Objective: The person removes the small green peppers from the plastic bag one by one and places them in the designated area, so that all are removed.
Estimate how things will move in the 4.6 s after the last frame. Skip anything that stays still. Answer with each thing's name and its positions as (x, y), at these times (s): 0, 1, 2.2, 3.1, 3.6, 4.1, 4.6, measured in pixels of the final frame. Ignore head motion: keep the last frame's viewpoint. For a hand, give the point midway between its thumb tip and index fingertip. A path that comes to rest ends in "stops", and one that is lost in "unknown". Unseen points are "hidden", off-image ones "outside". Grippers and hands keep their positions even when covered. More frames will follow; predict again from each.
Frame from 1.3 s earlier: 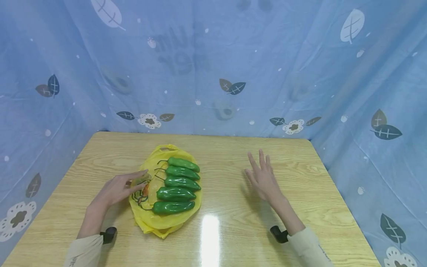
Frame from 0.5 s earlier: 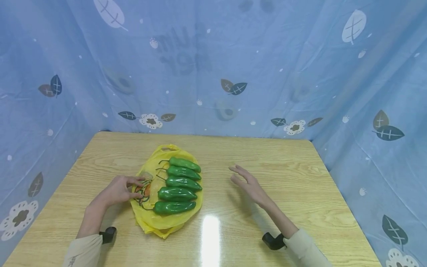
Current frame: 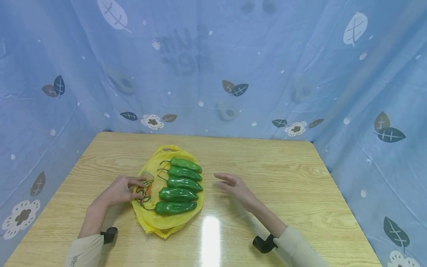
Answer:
green pepper with a curved stem: (175, 208) (175, 208) (173, 209) (175, 208) (179, 204) (198, 204) (221, 212)
right hand: (217, 180) (190, 198) (183, 211) (184, 207) (188, 205) (211, 203) (234, 209)

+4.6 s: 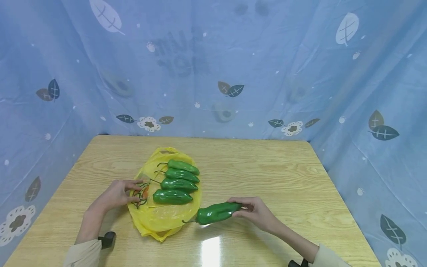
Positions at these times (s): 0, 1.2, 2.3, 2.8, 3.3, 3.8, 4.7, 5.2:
green pepper with a curved stem: (218, 213) (232, 197) (234, 179) (236, 170) (235, 162) (237, 155) (227, 141) (225, 144)
right hand: (231, 210) (245, 196) (246, 178) (248, 169) (247, 162) (247, 154) (238, 140) (235, 143)

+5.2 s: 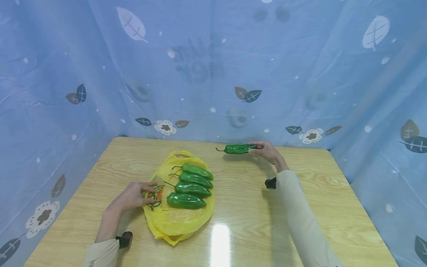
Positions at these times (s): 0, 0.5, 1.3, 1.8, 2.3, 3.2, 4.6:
right hand: (250, 148) (250, 150) (249, 154) (249, 153) (251, 149) (257, 151) (253, 172)

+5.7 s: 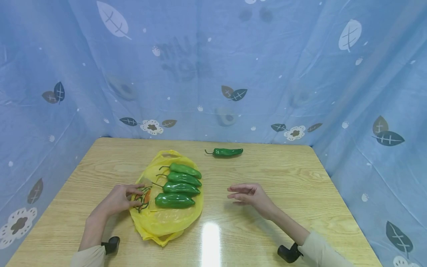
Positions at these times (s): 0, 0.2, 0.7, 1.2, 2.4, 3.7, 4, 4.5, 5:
right hand: (233, 194) (231, 196) (221, 204) (211, 198) (182, 193) (179, 203) (177, 206) (176, 207) (180, 204)

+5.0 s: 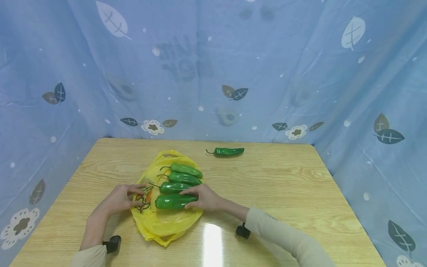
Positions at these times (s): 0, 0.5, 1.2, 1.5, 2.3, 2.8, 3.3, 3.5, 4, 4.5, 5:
thick stemless green pepper: (176, 202) (180, 205) (197, 208) (203, 213) (220, 223) (224, 218) (226, 211) (227, 209) (227, 199) (229, 190) (230, 184)
right hand: (181, 204) (187, 205) (206, 208) (212, 212) (230, 222) (234, 219) (234, 213) (235, 210) (236, 200) (238, 191) (237, 185)

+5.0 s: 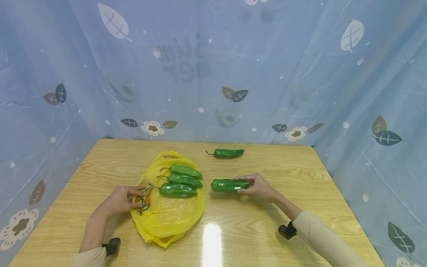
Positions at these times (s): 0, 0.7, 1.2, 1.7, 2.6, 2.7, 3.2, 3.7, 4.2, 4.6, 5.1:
thick stemless green pepper: (230, 185) (230, 175) (231, 172) (231, 170) stops
right hand: (237, 186) (237, 176) (237, 172) (237, 171) (236, 168) (236, 168) (235, 167) (235, 167) (237, 166) (241, 162) (247, 158)

